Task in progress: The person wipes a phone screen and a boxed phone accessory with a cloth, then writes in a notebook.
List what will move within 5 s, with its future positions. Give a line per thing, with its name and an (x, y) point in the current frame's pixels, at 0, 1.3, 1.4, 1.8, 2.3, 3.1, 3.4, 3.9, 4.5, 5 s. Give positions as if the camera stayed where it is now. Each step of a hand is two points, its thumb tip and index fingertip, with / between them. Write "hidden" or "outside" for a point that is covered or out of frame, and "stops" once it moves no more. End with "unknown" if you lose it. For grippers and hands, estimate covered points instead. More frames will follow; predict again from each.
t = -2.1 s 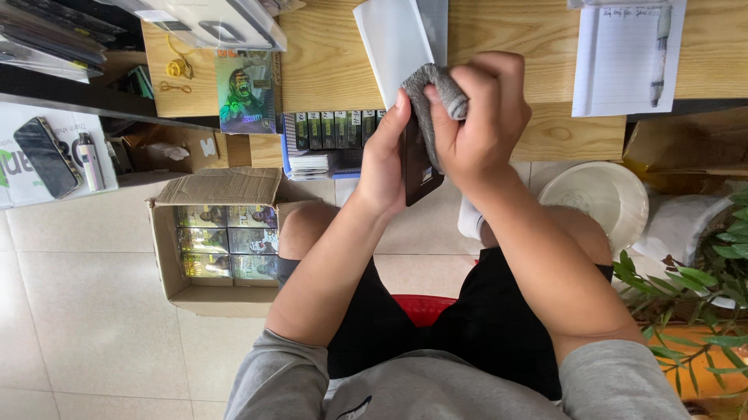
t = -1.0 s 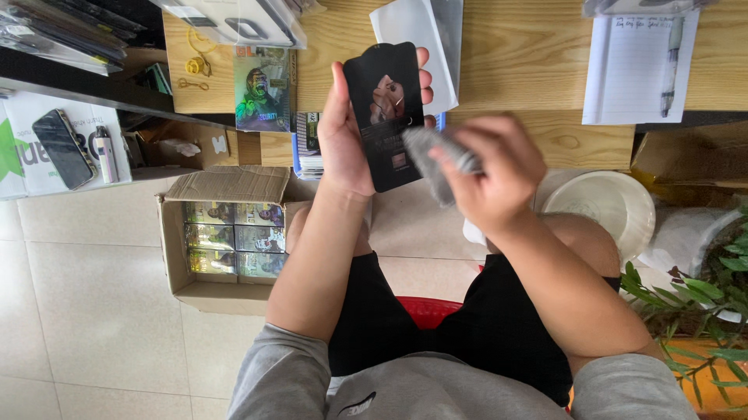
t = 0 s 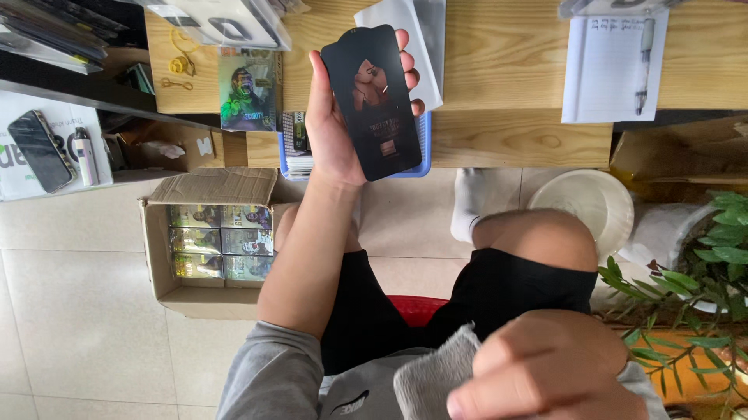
grey cleaning cloth: (435, 379) (398, 134) (391, 146) (417, 208) (436, 158) (395, 163) (423, 118) (459, 95) (401, 169) (400, 140)
black glass screen protector: (373, 103) (360, 87) (349, 88) (328, 96) (384, 105) (382, 95) (423, 81) (425, 133) (334, 94) (388, 93)
left hand: (311, 54)/(405, 38) (304, 56)/(392, 36) (285, 53)/(375, 25) (255, 54)/(339, 20) (326, 60)/(415, 38) (329, 72)/(402, 39) (393, 101)/(443, 70) (396, 106)/(445, 77) (256, 60)/(342, 21) (332, 72)/(415, 44)
right hand: outside (373, 198)/(356, 176) (371, 205)/(356, 189) (422, 163)/(419, 165) (456, 128)/(453, 120) (399, 150)/(407, 144) (425, 101)/(433, 100) (472, 77)/(481, 71) (397, 163)/(405, 154) (395, 123)/(415, 115)

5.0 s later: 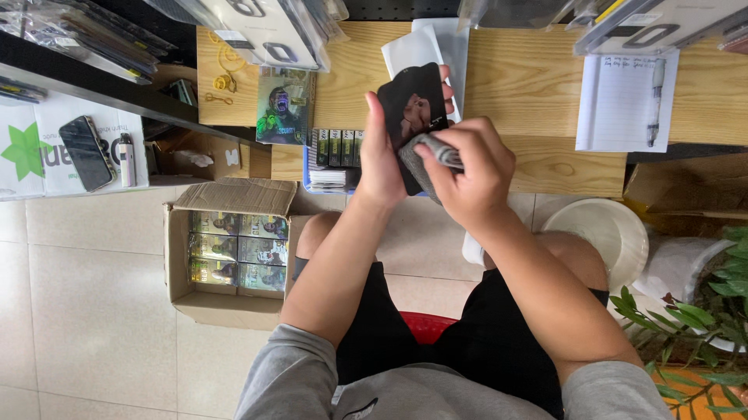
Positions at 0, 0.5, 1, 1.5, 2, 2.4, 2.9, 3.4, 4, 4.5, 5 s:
grey cleaning cloth: (423, 157) (437, 145) (422, 172) (436, 213) (428, 235) (447, 161) (497, 153) (501, 111) (452, 103) (401, 181) (501, 126)
black glass screen protector: (415, 114) (437, 115) (411, 116) (373, 122) (392, 125) (397, 106) (383, 121) (414, 129) (424, 89) (382, 101) (392, 120)
left hand: (367, 94)/(442, 73) (403, 111)/(461, 91) (361, 92)/(435, 70) (312, 81)/(390, 64) (338, 84)/(392, 50) (356, 95)/(396, 55) (331, 87)/(420, 72) (377, 94)/(451, 89) (401, 102)/(439, 102) (338, 69)/(411, 52) (349, 81)/(431, 75)
right hand: (419, 141)/(439, 135) (430, 127)/(440, 129) (416, 165)/(428, 157) (428, 173)/(425, 175) (442, 165)/(384, 175) (408, 164)/(441, 132) (527, 96)/(512, 113) (517, 102)/(521, 105) (418, 149)/(406, 135) (402, 206)/(387, 200) (519, 91)/(512, 96)

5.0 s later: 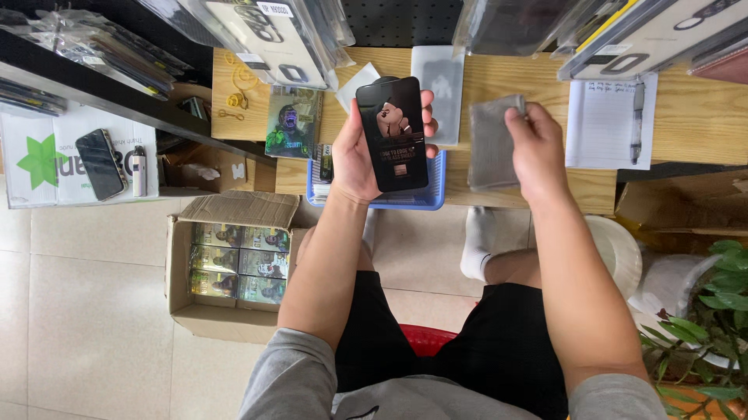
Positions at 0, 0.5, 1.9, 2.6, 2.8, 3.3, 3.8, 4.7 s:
grey cleaning cloth: (493, 142) (502, 109) (526, 100) stops
black glass screen protector: (393, 134) (376, 125) (397, 137) (358, 117) (380, 127) (400, 126) (452, 85) (456, 111)
white protective sleeve: (356, 85) hidden (443, 142) (430, 180) (424, 195) (420, 203) (462, 148) (452, 142)
left hand: (354, 99)/(429, 95) (332, 93)/(406, 81) (364, 114)/(430, 106) (298, 98)/(376, 71) (328, 103)/(408, 86) (354, 112)/(430, 96) (427, 128)/(432, 120) (416, 122)/(420, 121)
right hand: (510, 111)/(503, 115) (513, 113)/(536, 72) (463, 136)/(462, 116) (434, 177)/(434, 175) (427, 186)/(426, 184) (427, 178)/(419, 173) (474, 133)/(467, 142) (477, 134)/(462, 134)

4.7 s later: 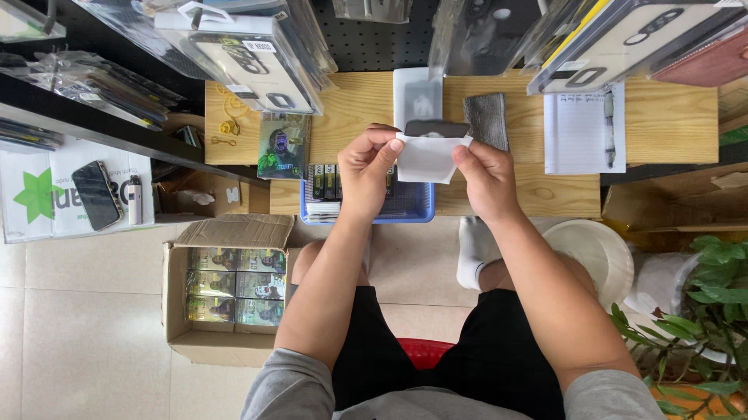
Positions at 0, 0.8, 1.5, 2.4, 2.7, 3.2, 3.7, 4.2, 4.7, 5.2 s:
white protective sleeve: (429, 159) (412, 138) (432, 138) (430, 132) (414, 133) (429, 137) (430, 138) (418, 132) (418, 112) hidden
stack of white sleeves: (417, 96) (417, 96) (417, 96) (417, 96) (417, 96) (417, 96) (417, 96) (417, 96) (417, 96) (414, 114)
left hand: (399, 141)/(402, 140) (390, 128)/(380, 118) (426, 145)/(395, 138) (403, 136)/(394, 137) (388, 131)/(346, 98) (416, 144)/(390, 130) (423, 142)/(404, 141) (385, 128)/(374, 113) (404, 130)/(383, 120) (416, 129)/(395, 119)
right hand: (457, 149)/(445, 150) (426, 163)/(426, 161) (439, 149)/(479, 104) (450, 139)/(462, 133) (434, 155)/(449, 110) (444, 140)/(456, 131) (437, 142)/(456, 134) (452, 136)/(448, 137) (416, 163)/(414, 143) (424, 136)/(438, 109)

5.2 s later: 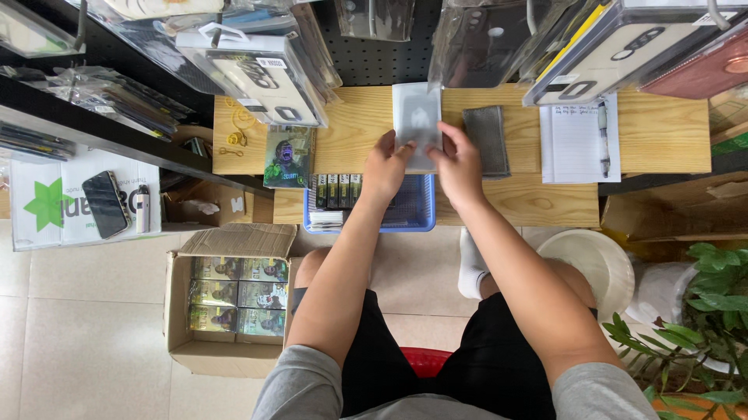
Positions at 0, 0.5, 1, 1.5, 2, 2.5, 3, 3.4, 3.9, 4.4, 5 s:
stack of white sleeves: (417, 124) (425, 158) (426, 163) (443, 136) (436, 137) (428, 139) (432, 139) (450, 136) (455, 130) stops
left hand: (418, 139)/(397, 130) (412, 174)/(392, 162) (412, 155)/(403, 140) (427, 147)/(405, 115) (418, 143)/(405, 123) (415, 138)/(405, 130) (412, 154)/(425, 142) (421, 152)/(424, 137) (423, 148)/(424, 131) (418, 148)/(422, 133) (404, 139)/(409, 136)
right hand: (425, 146)/(439, 121) (427, 165)/(447, 144) (435, 159)/(439, 149) (430, 145)/(440, 122) (430, 147)/(432, 142) (426, 153)/(430, 147) (433, 163)/(431, 166) (443, 156)/(456, 156) (445, 147)/(447, 146) (457, 139)/(459, 134) (469, 135)/(476, 128)

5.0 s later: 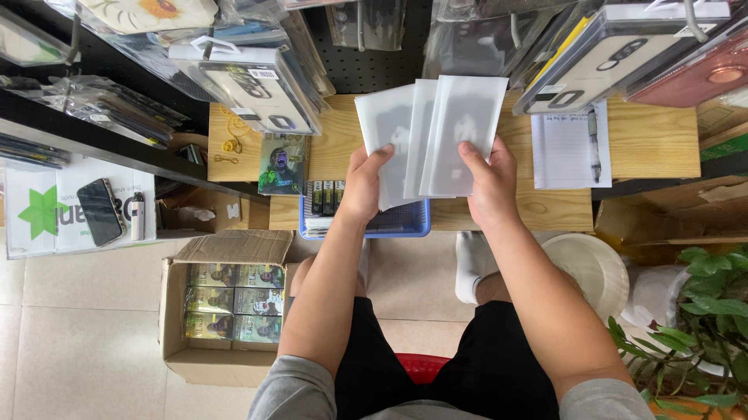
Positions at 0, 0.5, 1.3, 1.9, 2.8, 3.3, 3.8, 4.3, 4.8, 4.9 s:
stack of white sleeves: (430, 140) (424, 144) (427, 145) (429, 144) (415, 143) (418, 147) (412, 145) (410, 191) (459, 308) (468, 328)
green holographic gorilla box: (283, 165) (283, 165) (283, 165) (283, 165) (283, 165) (283, 165) (283, 165) (271, 158) (362, 248) (384, 287)
left hand: (395, 146)/(400, 143) (412, 147)/(411, 139) (403, 140)/(405, 147) (413, 140)/(394, 126) (410, 162)/(403, 127) (413, 156)/(405, 135) (408, 153)/(398, 136) (321, 168)/(287, 153) (373, 292)/(334, 239) (392, 336)/(356, 284)
right hand: (459, 142)/(466, 135) (443, 146)/(451, 138) (443, 148)/(452, 134) (434, 153)/(444, 138) (408, 163)/(417, 133) (409, 158)/(420, 133) (410, 160)/(417, 150) (396, 193)/(402, 191) (454, 305)/(452, 296) (465, 332)/(457, 318)

